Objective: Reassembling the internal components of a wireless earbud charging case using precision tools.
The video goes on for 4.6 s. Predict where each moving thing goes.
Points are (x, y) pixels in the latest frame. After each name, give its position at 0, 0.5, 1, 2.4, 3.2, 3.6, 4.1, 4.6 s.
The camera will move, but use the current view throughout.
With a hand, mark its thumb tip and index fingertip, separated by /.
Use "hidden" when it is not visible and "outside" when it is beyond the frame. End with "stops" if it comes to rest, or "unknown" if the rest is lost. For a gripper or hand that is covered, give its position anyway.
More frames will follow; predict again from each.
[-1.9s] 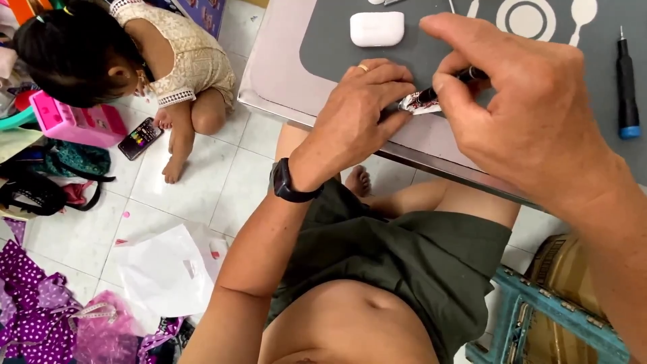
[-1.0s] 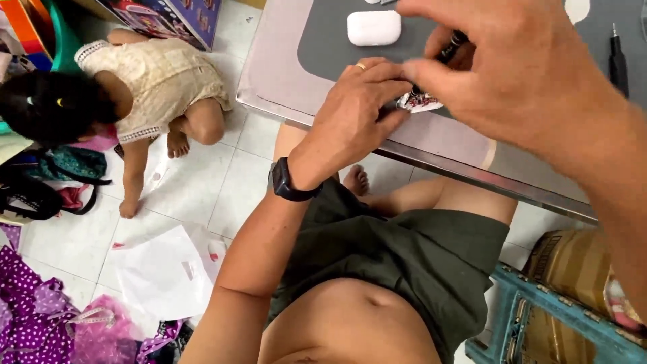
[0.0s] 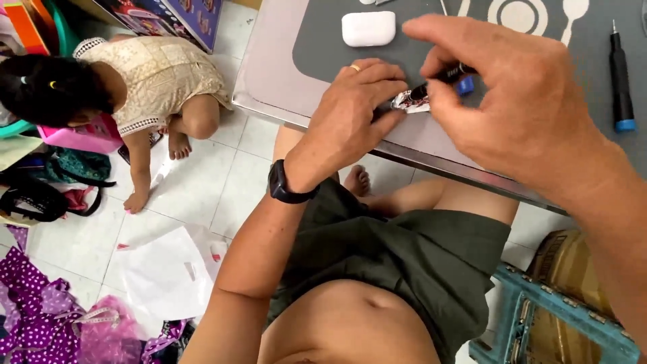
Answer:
black precision screwdriver: (449, 76) (447, 79) (453, 79) (606, 100) (621, 99) (516, 85) (514, 84) (481, 117)
white plastic inner frame: (409, 104) (411, 105) (413, 105) (427, 103) (427, 103) (421, 104) stops
red circuit board with copper coil: (407, 99) (408, 100) (412, 99) (445, 95) (434, 95) (428, 95) stops
left hand: (397, 116)/(406, 91) (397, 118)/(407, 91) (396, 117)/(396, 97) (490, 46)/(485, 42) (462, 77)/(469, 31) (413, 109)/(440, 61) (414, 110)/(441, 63) (416, 109)/(437, 69)
right hand: (442, 80)/(414, 26) (443, 79)/(415, 17) (445, 79)/(418, 18) (628, 87)/outside (627, 92)/outside (534, 57)/(557, 10) (529, 55)/(553, 11) (453, 111)/(463, 98)

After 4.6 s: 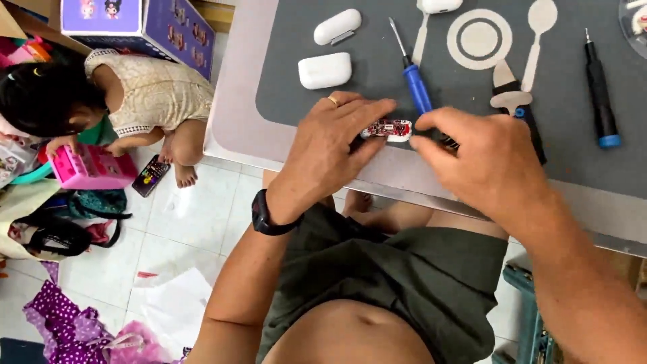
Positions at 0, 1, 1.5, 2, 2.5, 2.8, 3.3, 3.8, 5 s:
black precision screwdriver: (448, 143) (441, 145) (428, 158) (441, 151) (520, 99) (505, 91) (473, 152) (456, 146) hidden
red circuit board with copper coil: (388, 127) (387, 132) (394, 134) (384, 135) (384, 136) (384, 133) (392, 136) (403, 130) (399, 144)
left hand: (379, 141)/(392, 104) (380, 148)/(396, 119) (381, 143)/(394, 117) (382, 148)/(394, 121) (382, 148)/(394, 122) (382, 146)/(392, 118) (382, 153)/(390, 114) (377, 158)/(382, 109) (376, 157)/(385, 103)
right hand: (420, 138)/(427, 125) (425, 134)/(424, 138) (422, 132)/(431, 145) (422, 138)/(420, 139) (498, 100)/(501, 100) (486, 98)/(487, 96) (434, 160)/(433, 113) (420, 148)/(421, 119) (492, 217)/(491, 188)

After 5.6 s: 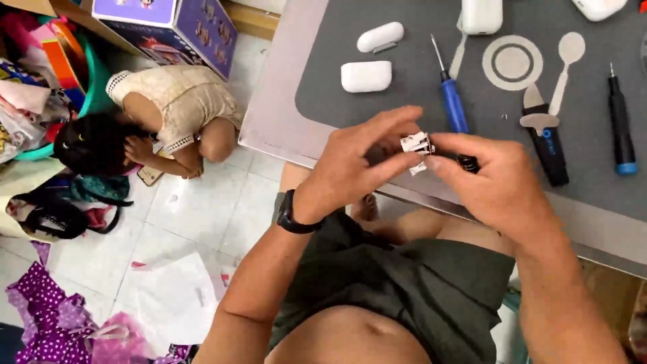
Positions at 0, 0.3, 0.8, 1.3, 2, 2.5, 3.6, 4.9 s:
black precision screwdriver: (467, 163) (474, 169) (486, 183) (482, 177) (475, 170) (482, 173) (511, 158) (614, 156)
red circuit board with copper coil: (428, 147) (429, 152) (435, 153) (438, 153) (434, 144) (437, 152) (458, 135) (576, 132)
left hand: (412, 163)/(418, 113) (408, 166)/(419, 119) (407, 163)/(424, 133) (407, 163)/(425, 133) (408, 155)/(420, 130) (404, 158)/(423, 133) (401, 156)/(419, 132) (389, 153)/(402, 131)
right hand: (436, 166)/(430, 139) (436, 173)/(438, 145) (446, 166)/(449, 143) (448, 163)/(450, 142) (443, 157)/(445, 138) (438, 165)/(443, 140) (467, 155)/(469, 127) (588, 139)/(586, 131)

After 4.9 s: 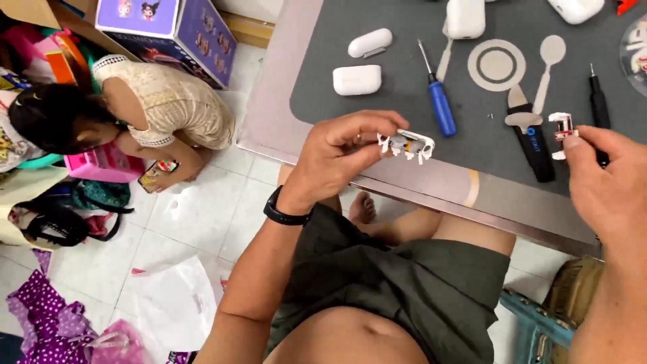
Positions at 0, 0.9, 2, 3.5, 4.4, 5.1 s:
black precision screwdriver: (602, 158) (598, 212) hidden (497, 176) (442, 158) (467, 148)
white plastic inner frame: (406, 146) (400, 149) (403, 154) (416, 165) stops
red circuit board with copper coil: (564, 135) (565, 145) (578, 127) stops
left hand: (382, 155)/(394, 134) (379, 161)/(386, 141) (382, 161)/(395, 147) (404, 180)/(415, 143) (408, 177)/(410, 159) (405, 178)/(412, 160)
right hand: (576, 141)/(575, 134) (582, 147)/(556, 150) (429, 146)/(425, 138) (600, 133)/(598, 119) (473, 157)/(461, 144) (447, 125)/(450, 106)

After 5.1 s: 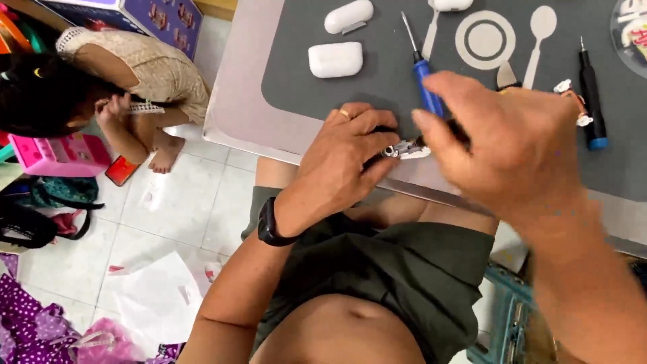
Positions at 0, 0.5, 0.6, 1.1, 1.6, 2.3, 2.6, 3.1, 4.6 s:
black precision screwdriver: (455, 129) (434, 125) (430, 125) (434, 115) (428, 112) (420, 108) (415, 108) (417, 110) (419, 118)
white plastic inner frame: (406, 151) (402, 149) (403, 148) (408, 146) (412, 137) (386, 138) (383, 139) (382, 138) (388, 140)
left hand: (390, 163)/(397, 144) (389, 161)/(396, 141) (388, 160)/(397, 140) (387, 153)/(400, 135) (428, 152)/(406, 98) (368, 153)/(401, 108) (373, 156)/(402, 115) (373, 153)/(402, 108) (375, 152)/(407, 106)
right hand: (433, 104)/(436, 84) (425, 118)/(408, 99) (422, 124)/(403, 87) (429, 116)/(409, 75) (435, 92)/(426, 67) (401, 110)/(392, 67) (404, 102)/(389, 65) (400, 110)/(386, 66) (425, 125)/(383, 74)

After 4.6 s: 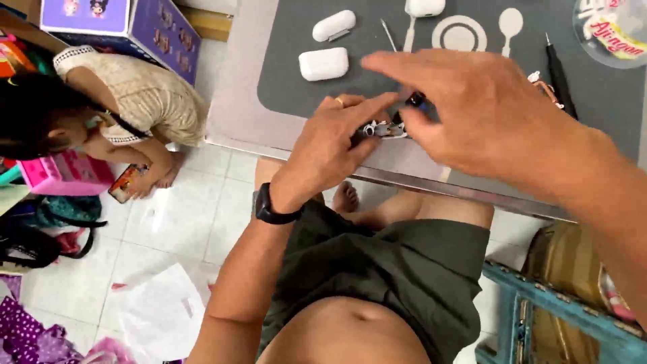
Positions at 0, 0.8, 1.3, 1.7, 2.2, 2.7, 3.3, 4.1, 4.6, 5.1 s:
black precision screwdriver: (412, 102) (423, 96) (426, 100) (480, 147) (426, 184) (436, 161) (438, 166) (425, 165) (417, 158) (415, 157)
white plastic inner frame: (385, 129) (384, 126) (382, 127) (387, 127) (397, 125) (390, 116) (393, 113) (389, 114) (388, 120) (389, 119)
small grey battery: hidden hidden hidden hidden hidden (386, 114) (389, 113) (389, 111) (382, 118) (373, 105)
left hand: (373, 143)/(401, 96) (370, 142)/(394, 95) (368, 141)/(392, 95) (372, 139)/(382, 116) (374, 131)/(378, 125) (372, 127)/(394, 103) (380, 131)/(397, 101) (376, 124)/(397, 81) (382, 131)/(396, 103) (369, 121)/(381, 91)
right hand: (418, 108)/(378, 63) (421, 99)/(389, 51) (421, 102)/(397, 56) (476, 114)/(461, 103) (429, 160)/(418, 129) (442, 146)/(440, 119) (437, 169)/(440, 151) (432, 170)/(429, 157) (420, 169)/(424, 153) (423, 170)/(424, 154)

